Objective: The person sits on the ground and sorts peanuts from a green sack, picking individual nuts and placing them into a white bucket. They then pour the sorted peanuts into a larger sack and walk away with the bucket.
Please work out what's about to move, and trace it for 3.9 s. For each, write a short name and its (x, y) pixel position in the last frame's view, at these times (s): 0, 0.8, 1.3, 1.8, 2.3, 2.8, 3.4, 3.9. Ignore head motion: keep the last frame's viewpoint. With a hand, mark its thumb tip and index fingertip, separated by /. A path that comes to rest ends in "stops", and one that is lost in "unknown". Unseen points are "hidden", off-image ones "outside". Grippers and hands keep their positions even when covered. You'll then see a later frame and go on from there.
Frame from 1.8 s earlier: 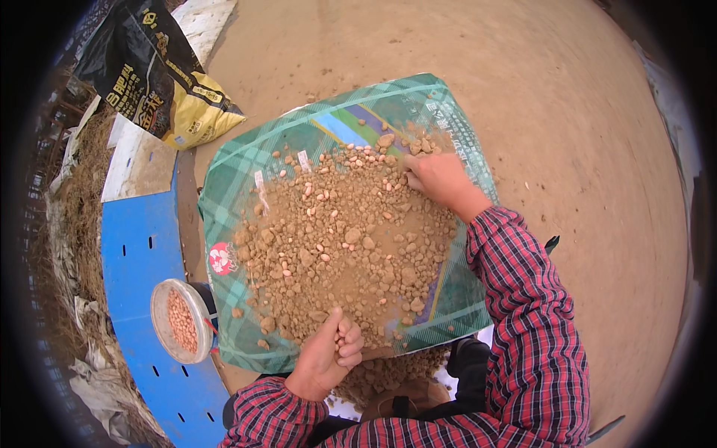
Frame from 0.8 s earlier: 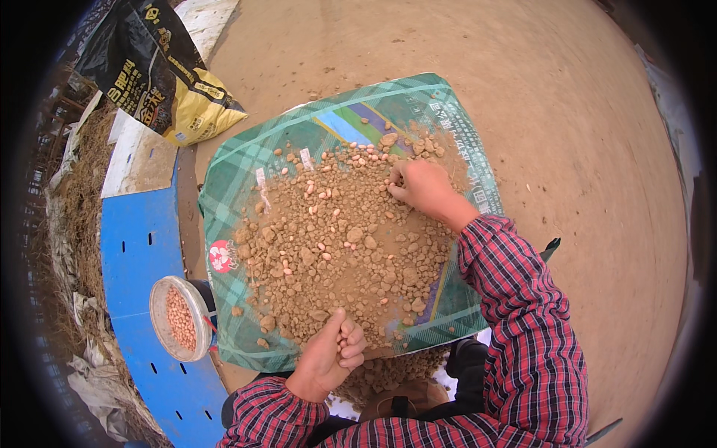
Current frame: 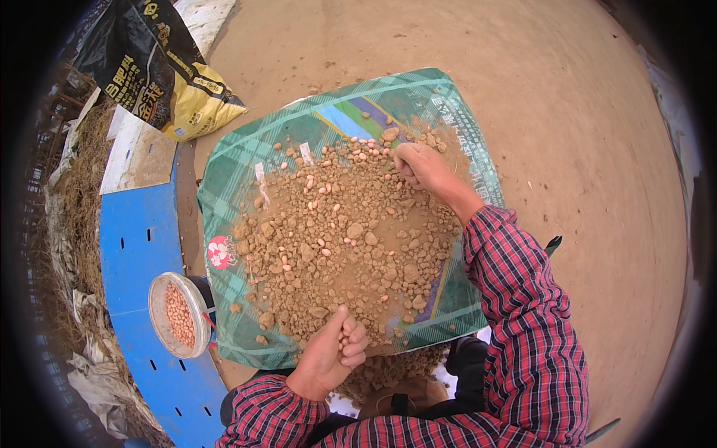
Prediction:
handful of pink peanuts: hidden (343, 339) (343, 339) (345, 338) (346, 338) (337, 308) (327, 327) (328, 334)
right hand: (398, 156)/(400, 169) (406, 166)/(405, 170) (404, 177)/(404, 176) (415, 163)/(424, 179) (409, 187)/(413, 181) (309, 282)/(323, 303) (338, 167)/(335, 154) (388, 140)/(389, 129)

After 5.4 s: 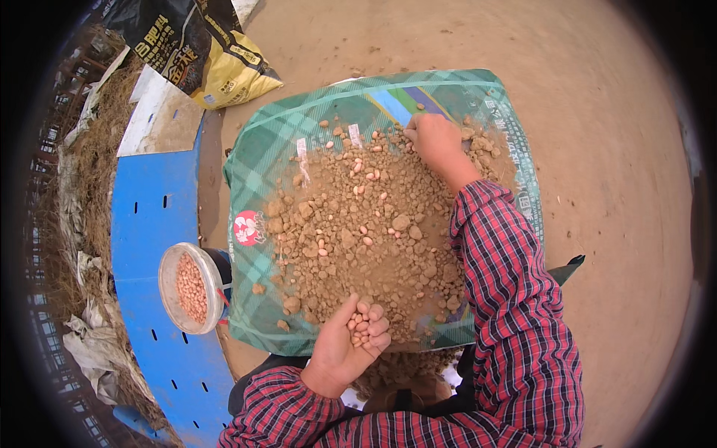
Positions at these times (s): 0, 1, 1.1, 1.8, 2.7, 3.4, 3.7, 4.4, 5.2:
left hand: (354, 294)/(358, 313) (359, 294)/(363, 313) (360, 294)/(363, 312) (337, 285)/(352, 291) (155, 305)/(166, 292) (296, 282)/(310, 258) (298, 282)/(312, 256) (320, 289)/(332, 264) (326, 288)/(340, 265)
right hand: (407, 131)/(414, 133) (446, 120)/(442, 128) (444, 123)/(439, 132) (447, 132)/(441, 138) (205, 296)/(216, 286) (365, 144)/(365, 144) (342, 145)/(341, 140) (375, 179)/(388, 172) (365, 171)/(373, 162)

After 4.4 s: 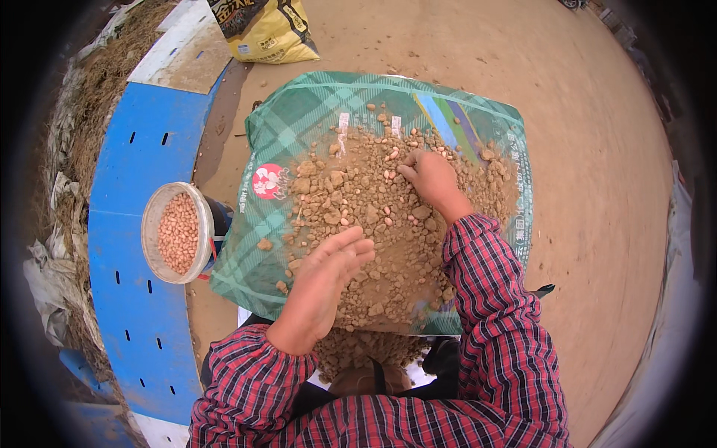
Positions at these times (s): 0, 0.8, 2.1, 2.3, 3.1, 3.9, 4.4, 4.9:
handful of pink peanuts: hidden hidden (392, 273) (389, 273) (379, 274) (380, 276) (374, 270) (373, 273)
left hand: (350, 253)/(358, 233) (356, 253)/(365, 236) (396, 272)/(403, 260) (390, 268)/(400, 258) (374, 254)/(392, 255) (375, 257)/(394, 257) (368, 251)/(386, 250) (367, 251)/(388, 251)
right hand: (399, 169)/(410, 167) (391, 160)/(400, 154) (441, 160)/(443, 154) (443, 161)/(446, 156) (413, 191)/(415, 183) (419, 179)/(423, 171) (409, 170)/(415, 167) (410, 154)/(408, 146)

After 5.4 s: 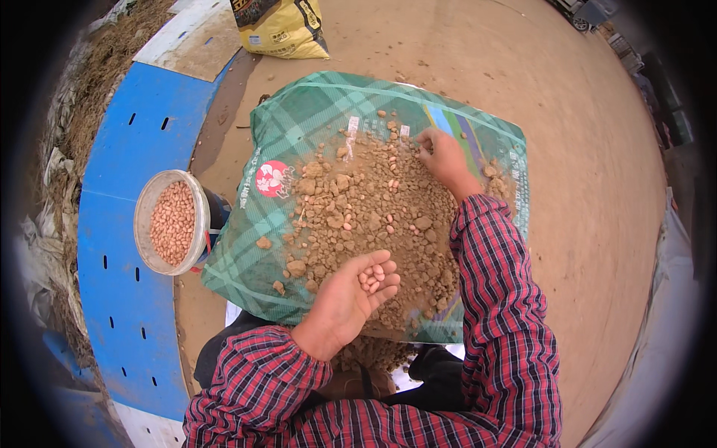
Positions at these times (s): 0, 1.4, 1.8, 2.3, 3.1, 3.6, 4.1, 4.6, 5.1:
right hand: (422, 149)/(420, 141) (395, 149)/(401, 141) (405, 156)/(412, 147) (391, 164)/(393, 147) (390, 181)/(387, 171) (372, 166)/(375, 163) (393, 198)/(391, 192) (398, 168)/(402, 163) (394, 200)/(395, 192)

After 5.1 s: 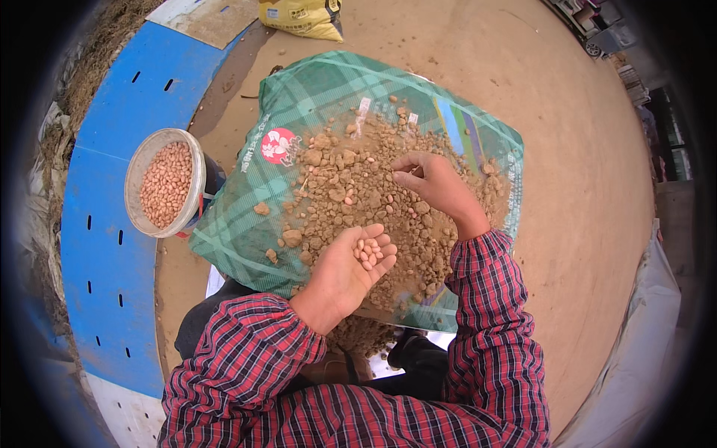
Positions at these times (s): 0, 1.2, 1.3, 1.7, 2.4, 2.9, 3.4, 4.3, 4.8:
right hand: (397, 181)/(398, 174) (402, 174)/(404, 171) (405, 174)/(409, 173) (401, 171)/(403, 170) (409, 192)/(411, 187) (416, 212)/(414, 208) (414, 215)/(415, 208) (398, 208)/(399, 199) (396, 232)/(394, 220)

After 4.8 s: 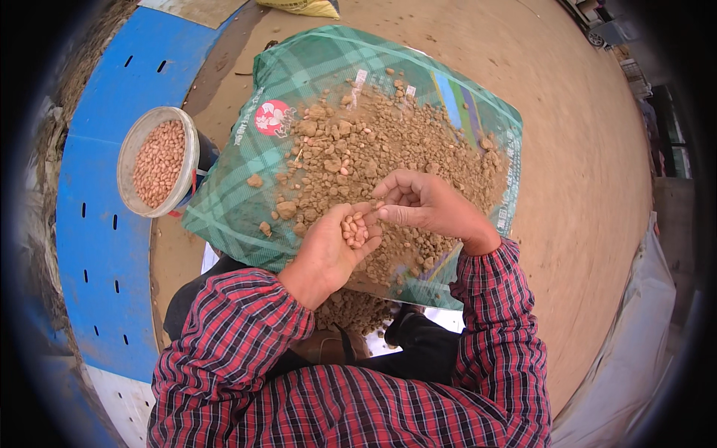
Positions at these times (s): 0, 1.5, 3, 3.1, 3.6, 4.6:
handful of pink peanuts: (354, 231) (350, 244) (343, 240) (343, 239) (357, 256) (359, 261)
left hand: (350, 205)/(369, 207) (346, 218)/(365, 223) (336, 213)/(358, 217) (336, 211)/(357, 215) (352, 225)/(374, 235) (355, 230)/(376, 240)
right hand: (392, 203)/(391, 191) (383, 186)/(388, 179) (362, 193)/(359, 185) (363, 196)/(360, 188) (373, 209)/(374, 206) (366, 167)/(359, 150)

